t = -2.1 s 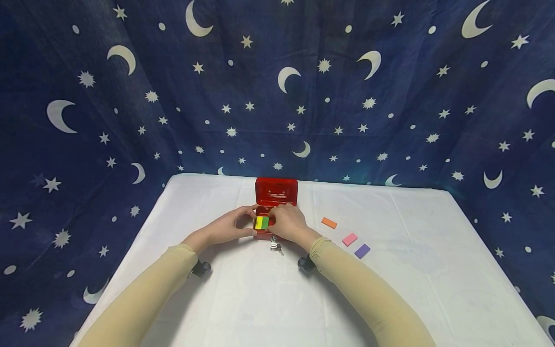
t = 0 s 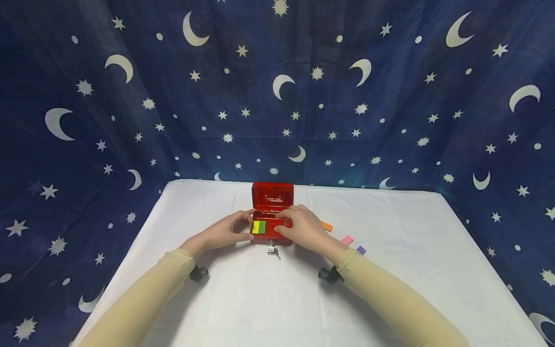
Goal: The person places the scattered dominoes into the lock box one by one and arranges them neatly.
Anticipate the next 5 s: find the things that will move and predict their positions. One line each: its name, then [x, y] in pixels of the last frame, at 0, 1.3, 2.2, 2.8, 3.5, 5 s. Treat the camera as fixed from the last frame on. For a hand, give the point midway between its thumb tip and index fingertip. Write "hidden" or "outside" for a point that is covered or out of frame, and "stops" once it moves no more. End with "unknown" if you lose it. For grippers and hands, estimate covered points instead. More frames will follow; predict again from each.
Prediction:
right hand: [277, 225] [316, 223] [334, 222] [335, 228] [333, 233] [322, 230]

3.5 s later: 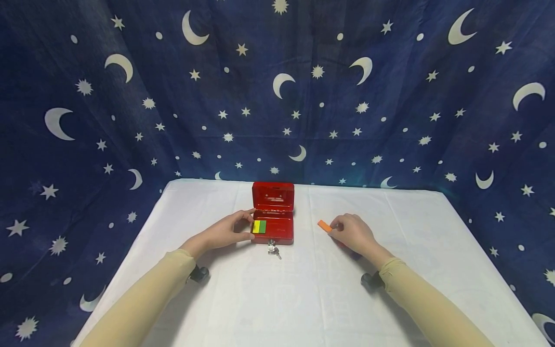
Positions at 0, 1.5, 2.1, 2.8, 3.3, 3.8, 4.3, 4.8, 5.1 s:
orange domino: [325, 227] [317, 228] [317, 227] [318, 227] [318, 227] [317, 227] [315, 221] [305, 220] [299, 220]
right hand: [333, 233] [323, 230] [323, 231] [323, 230] [323, 230] [322, 230] [320, 224] [310, 222] [304, 222]

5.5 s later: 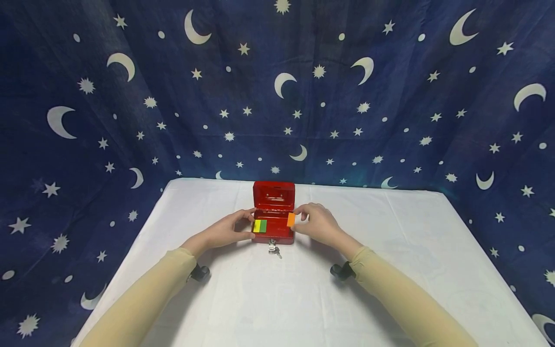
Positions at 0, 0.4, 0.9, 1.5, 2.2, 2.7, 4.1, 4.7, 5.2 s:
orange domino: [290, 220] [282, 220] [275, 220] [269, 222] [270, 224] stops
right hand: [295, 222] [286, 223] [279, 223] [273, 225] stops

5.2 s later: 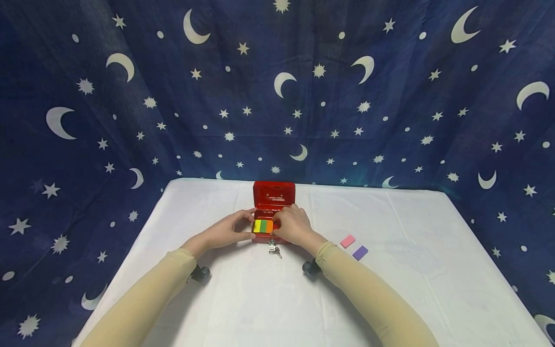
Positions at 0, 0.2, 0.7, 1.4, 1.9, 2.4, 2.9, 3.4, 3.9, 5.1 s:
right hand: [274, 229] [274, 229] [274, 229] [279, 223] [294, 220] [312, 220] [329, 223] [342, 226] [349, 233] [352, 242]

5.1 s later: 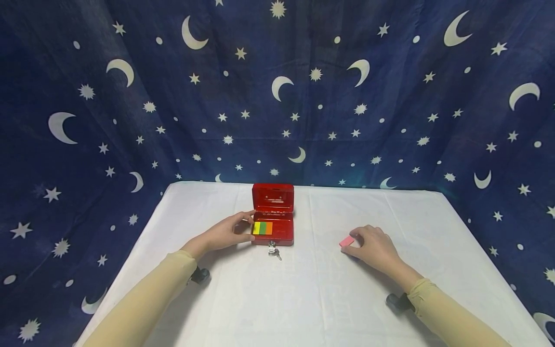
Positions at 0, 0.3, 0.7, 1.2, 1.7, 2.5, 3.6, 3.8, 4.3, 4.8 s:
pink domino: [347, 242] [347, 242] [347, 242] [345, 241] [341, 236] stops

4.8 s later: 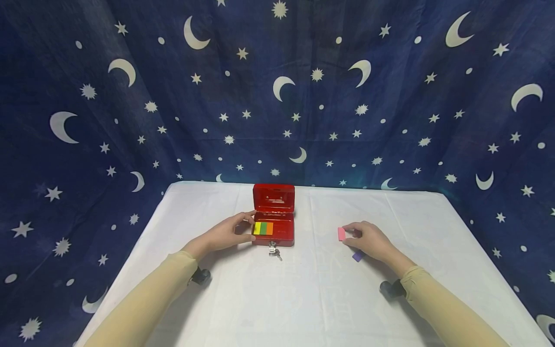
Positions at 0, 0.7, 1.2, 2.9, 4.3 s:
pink domino: [341, 234] [341, 234] [342, 233] [322, 224] [294, 223]
right hand: [347, 237] [347, 236] [347, 236] [327, 226] [299, 226]

